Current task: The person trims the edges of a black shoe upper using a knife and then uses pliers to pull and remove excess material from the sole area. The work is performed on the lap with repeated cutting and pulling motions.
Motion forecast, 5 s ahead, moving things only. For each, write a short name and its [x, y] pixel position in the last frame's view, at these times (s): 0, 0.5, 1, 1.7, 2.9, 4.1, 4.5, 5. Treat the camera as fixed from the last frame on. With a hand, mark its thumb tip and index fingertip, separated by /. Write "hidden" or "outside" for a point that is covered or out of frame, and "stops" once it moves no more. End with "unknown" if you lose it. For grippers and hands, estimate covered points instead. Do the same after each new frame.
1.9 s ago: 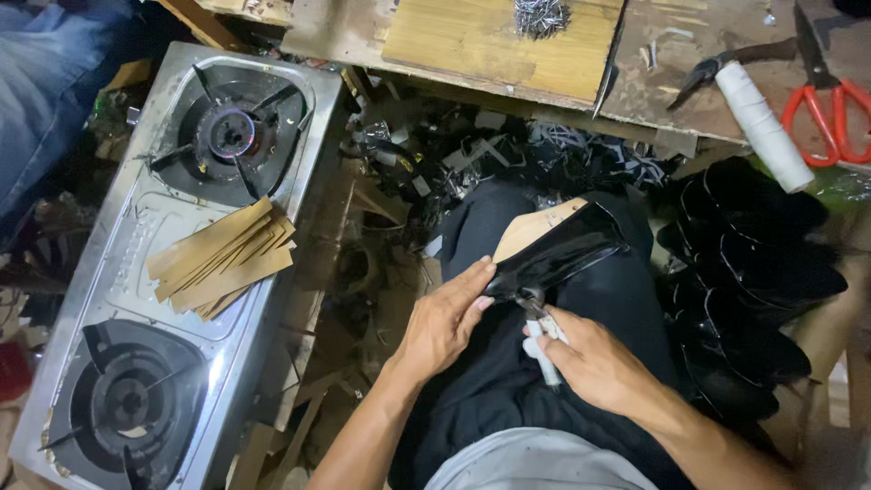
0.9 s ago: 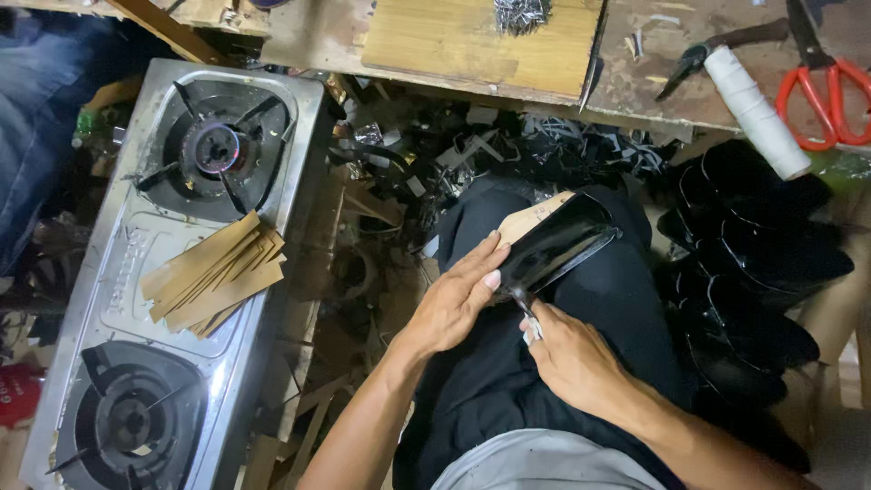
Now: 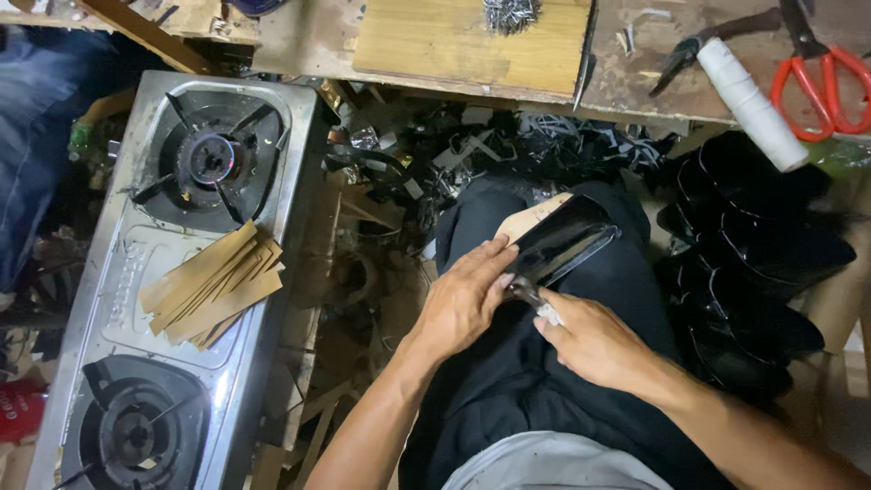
black shoe on a last: [551, 242] [552, 240] [551, 243] [556, 241] [547, 245] [548, 245] [544, 246] [566, 253]
pincers with white-wrapped handles: [542, 305] [547, 300] [573, 298] [570, 290] [544, 314] [556, 304] [555, 281] [573, 326]
left hand: [505, 280]/[510, 251] [516, 274]/[512, 251] [518, 269]/[518, 243] [508, 280]/[517, 240] [492, 295]/[501, 232] [489, 299]/[497, 236] [487, 299]/[495, 236] [599, 229]/[598, 184]
right hand: [538, 321]/[531, 302] [549, 311]/[552, 310] [566, 312]/[575, 308] [562, 301]/[571, 297] [527, 312]/[538, 304] [537, 300]/[548, 300] [550, 294]/[562, 299] [574, 324]/[561, 321]

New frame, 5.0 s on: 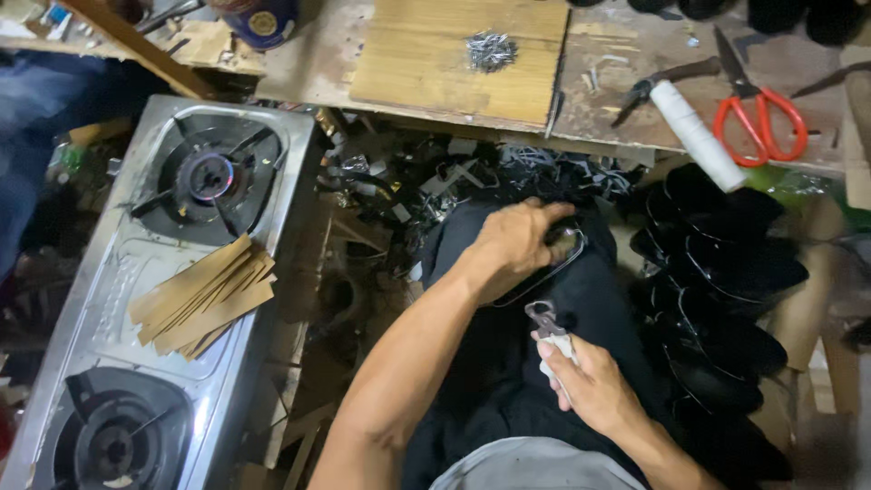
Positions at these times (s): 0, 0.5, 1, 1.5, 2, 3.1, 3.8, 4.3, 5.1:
black shoe on a last: [544, 269] [482, 277] [521, 257] [534, 262] [540, 255] [548, 249] [553, 249] [555, 253] [546, 248]
pincers with white-wrapped handles: [553, 340] [543, 328] [530, 317] [539, 322] [528, 310] [554, 308] [578, 286] [613, 285] [575, 270]
left hand: [573, 247]/[572, 206] [437, 291]/[414, 273] [486, 304]/[489, 257] [497, 313]/[507, 264] [507, 276]/[508, 241] [533, 267]/[532, 228] [537, 270]/[539, 235] [541, 267]/[537, 228] [537, 264]/[537, 218]
right hand: [553, 337]/[542, 336] [541, 344]/[537, 344] [538, 332]/[533, 319] [547, 341]/[540, 297] [535, 331]/[540, 293] [561, 309]/[553, 296] [584, 297]/[579, 274] [599, 296]/[605, 281] [572, 279]/[585, 287]

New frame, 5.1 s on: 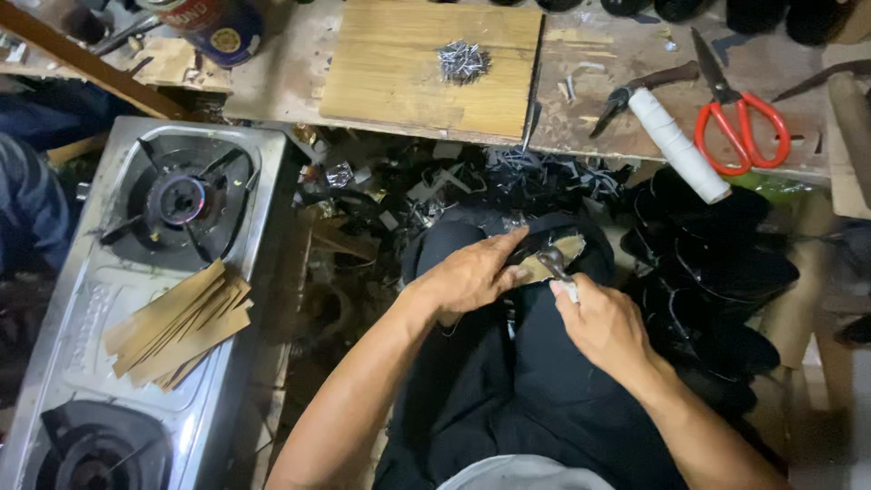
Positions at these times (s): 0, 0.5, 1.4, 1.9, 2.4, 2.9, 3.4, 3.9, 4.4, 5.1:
black shoe on a last: [531, 259] [504, 263] [512, 261] [513, 257] [540, 335] [503, 363] [370, 232] [171, 211] [371, 310] [545, 369]
pincers with white-wrapped handles: [562, 279] [562, 269] [543, 304] [566, 263] [640, 383] [594, 384] [455, 259] [218, 207] [445, 293] [575, 321]
left hand: [522, 275]/[521, 227] [445, 300]/[445, 267] [447, 289]/[453, 263] [448, 283]/[454, 256] [454, 335]/[473, 298] [434, 351]/[433, 282] [439, 296]/[436, 284] [433, 306]/[432, 292] [319, 316]/[286, 250] [555, 331]/[526, 254]
right hand: [559, 289]/[572, 296] [551, 281]/[567, 288] [525, 306]/[526, 294] [570, 281]/[571, 294] [642, 324]/[576, 337] [577, 449]/[578, 357] [424, 319]/[432, 240] [229, 257]/[189, 178] [450, 300]/[410, 299] [595, 349]/[572, 308]

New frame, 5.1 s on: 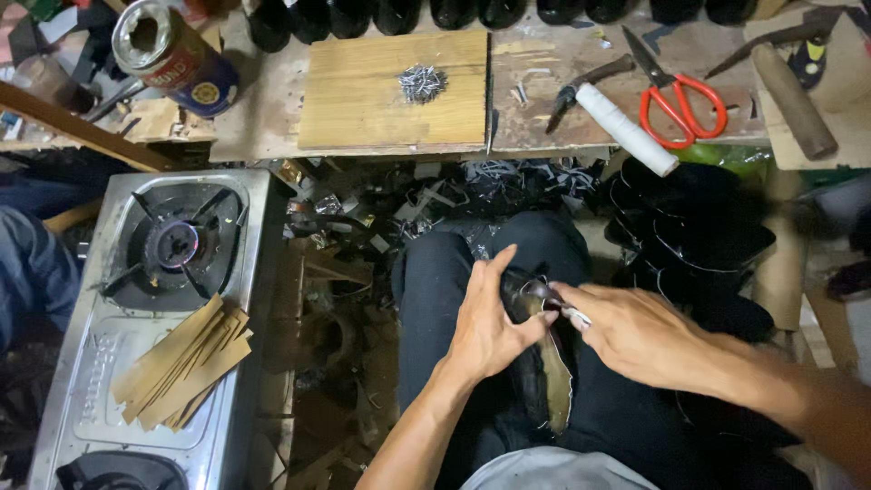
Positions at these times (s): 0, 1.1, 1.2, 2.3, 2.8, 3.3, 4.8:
black shoe on a last: [542, 357] [546, 361] [545, 358] [555, 370] [541, 362] [546, 361] [544, 373]
pincers with white-wrapped handles: [565, 308] [591, 314] [596, 310] [580, 281] [598, 313] [573, 310] [568, 331]
left hand: [546, 319]/[507, 250] [555, 327]/[529, 254] [550, 324]/[525, 257] [563, 339]/[551, 273] [543, 319]/[519, 259] [547, 323]/[534, 261] [535, 305]/[531, 274]
right hand: [587, 332]/[560, 296] [592, 342]/[585, 333] [589, 338]/[582, 318] [567, 317]/[569, 263] [585, 317]/[582, 307] [601, 331]/[574, 274] [570, 353]/[567, 313]

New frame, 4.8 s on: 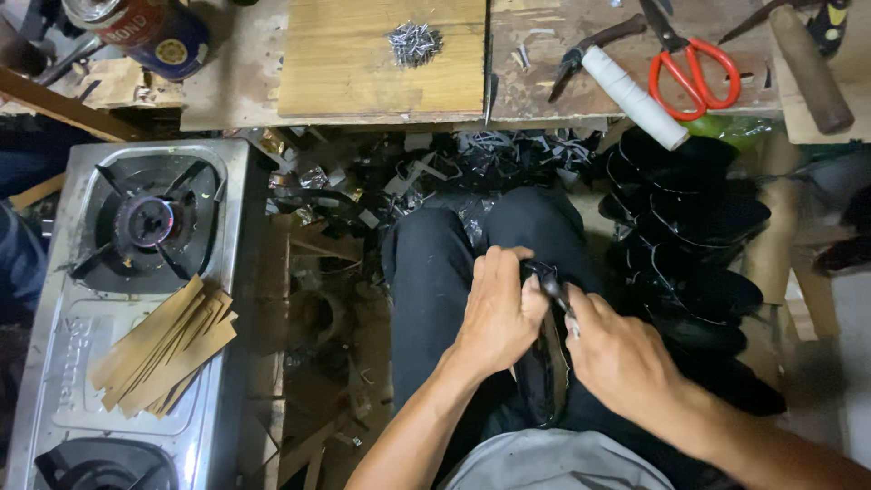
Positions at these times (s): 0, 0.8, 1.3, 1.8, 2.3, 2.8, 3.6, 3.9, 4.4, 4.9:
black shoe on a last: [542, 354] [534, 356] [530, 350] [500, 331] [469, 285] [463, 279] [465, 287] [459, 276] [506, 245] [504, 248]
pincers with white-wrapped handles: [565, 310] [547, 310] [560, 312] [539, 326] [511, 303] [474, 316] [472, 338] [542, 395] [572, 410] [572, 410]
left hand: [533, 285]/[529, 253] [511, 297]/[520, 262] [489, 262]/[514, 268] [458, 269]/[479, 258] [463, 304]/[451, 269] [439, 295]/[428, 265] [441, 304]/[438, 281] [393, 293]/[405, 274] [464, 292]/[442, 237] [464, 293]/[452, 252]
right hand: [566, 333]/[564, 292] [556, 322]/[575, 320] [563, 329]/[573, 323] [536, 328]/[536, 328] [517, 324]/[500, 293] [486, 323]/[472, 277] [489, 348]/[483, 307] [545, 403]/[516, 368] [584, 341]/[558, 305] [614, 110]/[636, 62]

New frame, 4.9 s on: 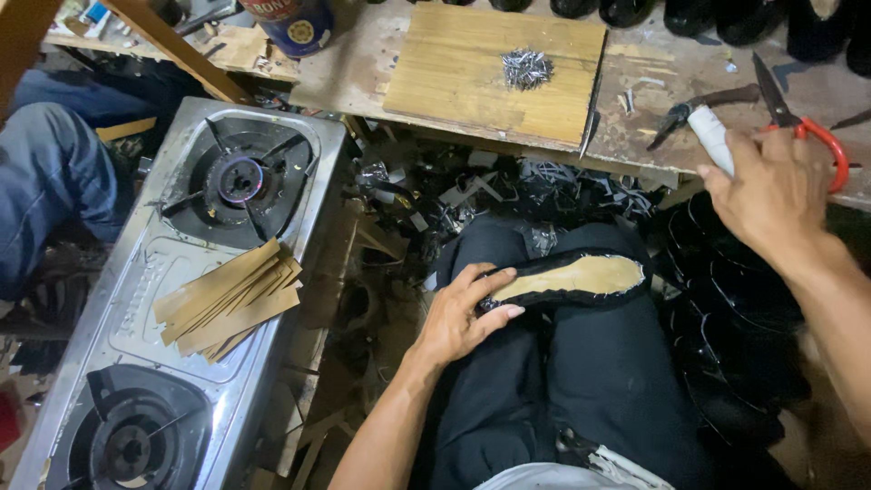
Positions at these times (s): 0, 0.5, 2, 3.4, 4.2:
hammer with white-wrapped handle: [714, 140] [709, 314] [554, 327] [637, 347] [638, 300]
left hand: [513, 314]/[509, 272] [512, 312]/[484, 262] [510, 309]/[488, 262] [518, 313]/[484, 262] [539, 314]/[536, 250]
right hand: [704, 169]/[737, 126] [667, 313]/[661, 288] [548, 358]/[546, 327] [605, 355]/[615, 329] [623, 330]/[639, 307]

